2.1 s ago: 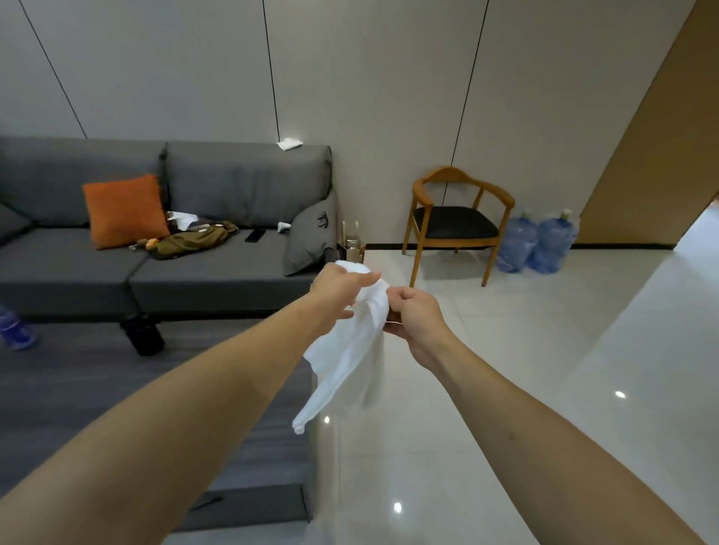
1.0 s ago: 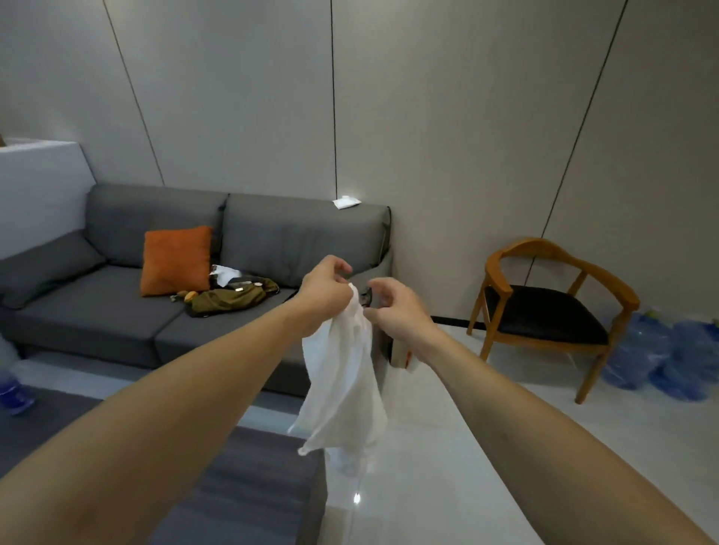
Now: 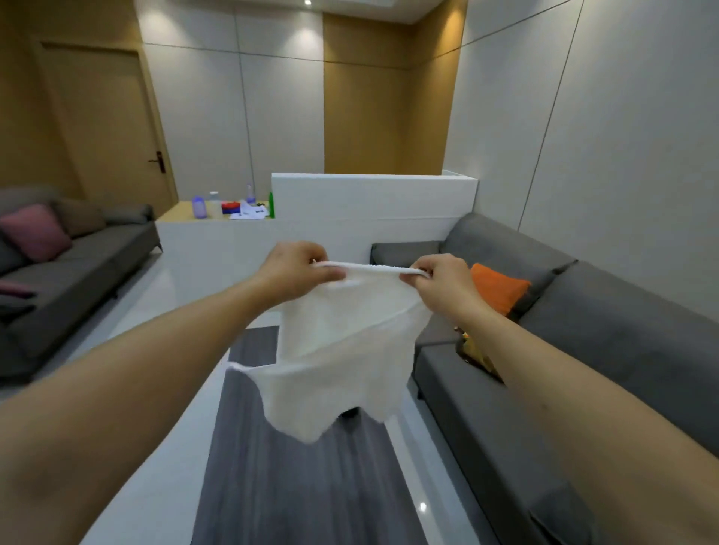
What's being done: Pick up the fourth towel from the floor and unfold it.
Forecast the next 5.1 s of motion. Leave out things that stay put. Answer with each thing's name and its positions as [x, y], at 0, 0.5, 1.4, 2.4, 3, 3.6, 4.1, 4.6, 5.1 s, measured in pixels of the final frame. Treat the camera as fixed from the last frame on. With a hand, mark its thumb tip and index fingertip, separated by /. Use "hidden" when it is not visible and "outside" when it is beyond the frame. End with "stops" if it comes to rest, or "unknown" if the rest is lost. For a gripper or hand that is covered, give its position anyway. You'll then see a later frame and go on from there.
white towel: [343, 348] [340, 390] [307, 341] [264, 282] [290, 475] [289, 512] [289, 497] [289, 497] outside
left hand: [345, 267]/[326, 276] [345, 273]/[346, 266] [248, 306]/[244, 318] [208, 252]/[208, 253] outside [228, 504]/[224, 509] [234, 487]/[228, 487] outside outside
right hand: [402, 273]/[408, 284] [337, 324]/[337, 271] [321, 244]/[326, 254] [332, 254]/[327, 255] [375, 519]/[372, 527] [353, 473]/[351, 478] [341, 461]/[346, 462] outside outside

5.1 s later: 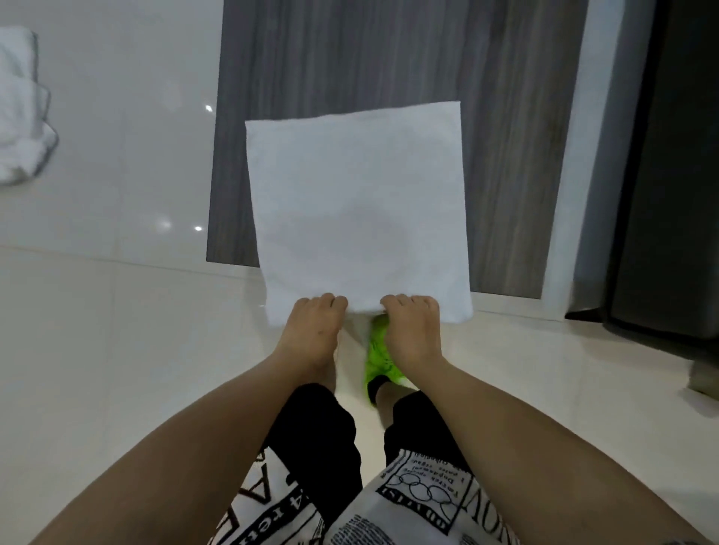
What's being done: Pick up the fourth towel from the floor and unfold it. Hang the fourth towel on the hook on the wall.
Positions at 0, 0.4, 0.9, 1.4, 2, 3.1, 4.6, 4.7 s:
white towel: [359, 211] [326, 329] hidden hidden hidden hidden hidden hidden
left hand: [324, 330]/[335, 314] [241, 340]/[269, 314] unknown
right hand: [403, 322]/[387, 306] [368, 304]/[365, 302] unknown

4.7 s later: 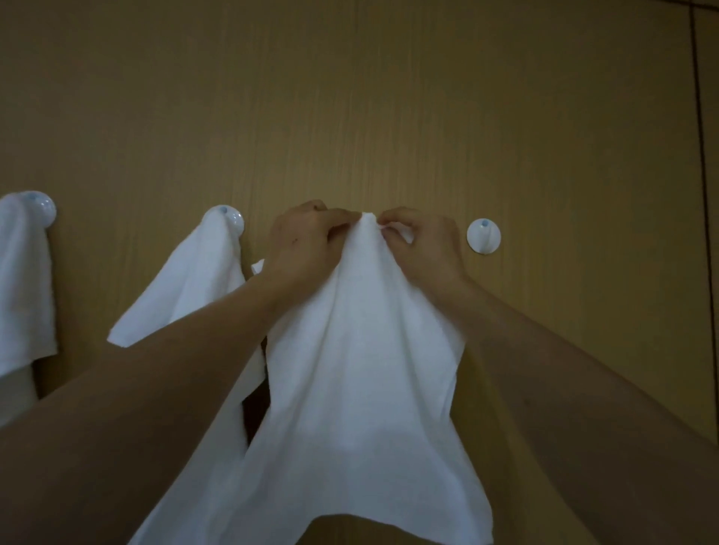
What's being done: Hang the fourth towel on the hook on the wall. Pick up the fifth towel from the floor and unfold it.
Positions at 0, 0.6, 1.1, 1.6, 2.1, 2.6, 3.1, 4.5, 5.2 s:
white towel: [362, 376] [357, 363] [353, 390] [357, 421] [354, 395] [316, 365] [316, 365] hidden hidden
left hand: [344, 220]/[357, 211] [339, 217]/[355, 207] [348, 235]/[356, 235] [353, 299]/[343, 290] [332, 381]/[317, 366] [370, 509]/[389, 456] unknown
right hand: [389, 224]/[377, 221] [388, 224]/[373, 217] [375, 237]/[369, 225] [370, 307]/[374, 304] [393, 396]/[399, 353] outside/[476, 507] unknown

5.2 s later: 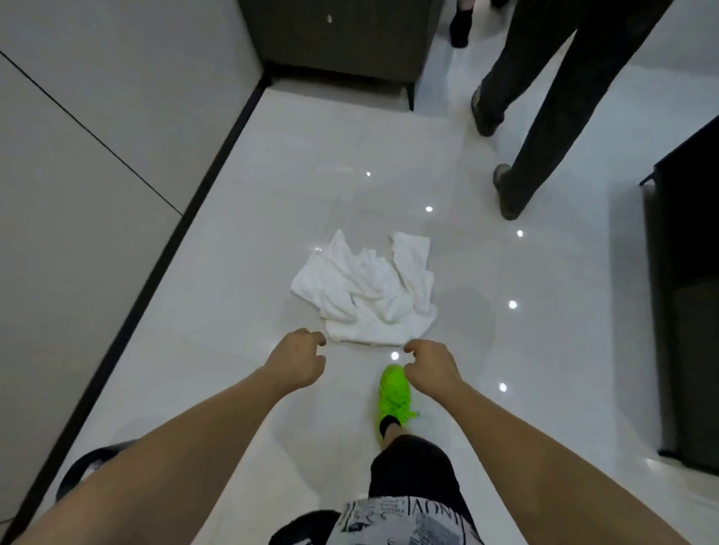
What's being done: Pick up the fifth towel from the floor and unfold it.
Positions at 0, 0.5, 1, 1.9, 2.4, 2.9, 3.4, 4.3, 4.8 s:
white towel: [340, 281] [340, 281] [335, 284] [339, 244] [408, 227] [553, 229] outside hidden hidden
left hand: [321, 354]/[322, 338] [326, 284]/[328, 280] [306, 291]/[308, 289] [318, 240]/[326, 229] [422, 183]/[431, 171] [665, 122]/[666, 130] unknown
right hand: [413, 368]/[406, 345] [369, 305]/[367, 298] [335, 306]/[349, 304] [343, 255]/[340, 247] [447, 216]/[452, 201] [612, 213]/[607, 198] outside unknown

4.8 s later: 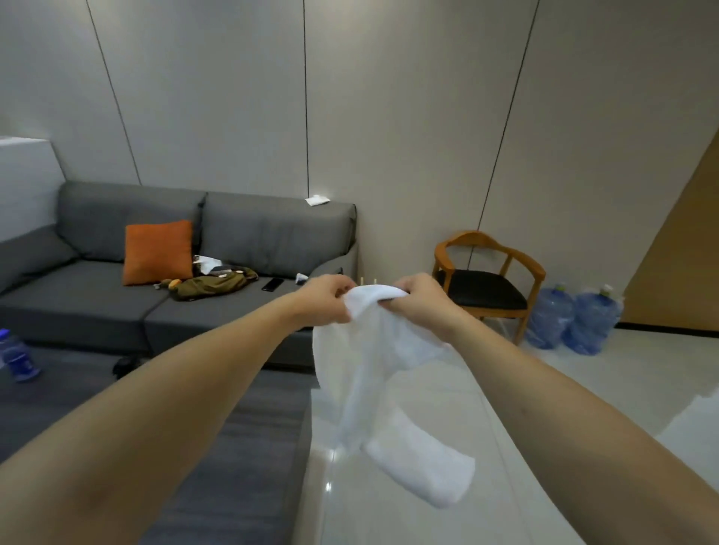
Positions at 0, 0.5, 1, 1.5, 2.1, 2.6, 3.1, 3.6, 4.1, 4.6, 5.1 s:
white towel: [371, 382] [324, 304] [221, 290] [201, 283] [234, 266] [162, 282] [19, 277] [49, 292] [201, 392] [229, 428] [180, 439]
left hand: [349, 313]/[360, 301] [302, 228]/[308, 230] [177, 196]/[178, 196] [119, 172]/[120, 178] [125, 215]/[131, 213] outside outside outside [209, 444]/[212, 441] [210, 482]/[216, 487] [109, 500]/[94, 515]
right hand: [378, 300]/[390, 311] [315, 225]/[323, 232] [195, 211]/[192, 216] [183, 231]/[182, 229] [216, 207]/[226, 205] [139, 201]/[156, 202] [20, 177]/[31, 185] [99, 237]/[107, 241] [253, 346]/[256, 347] [253, 369]/[257, 368] [176, 385]/[175, 382]

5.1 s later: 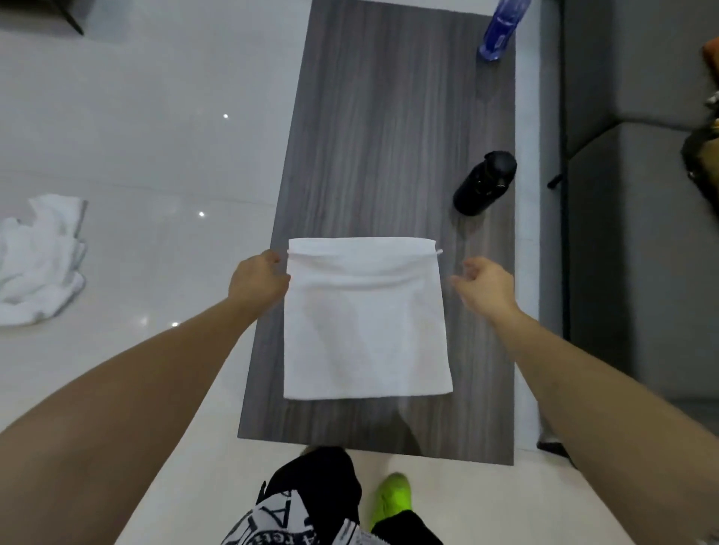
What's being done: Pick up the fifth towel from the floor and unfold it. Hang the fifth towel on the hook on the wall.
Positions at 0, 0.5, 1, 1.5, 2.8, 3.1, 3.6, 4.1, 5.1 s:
white towel: [365, 319] [365, 319] [375, 404] [395, 534] hidden hidden hidden hidden hidden
left hand: [283, 271]/[277, 259] [333, 401]/[332, 379] [342, 473]/[347, 461] [333, 469]/[347, 457] unknown
right hand: [453, 276]/[464, 266] [402, 392]/[405, 371] [414, 482]/[400, 467] [444, 466]/[443, 460] unknown

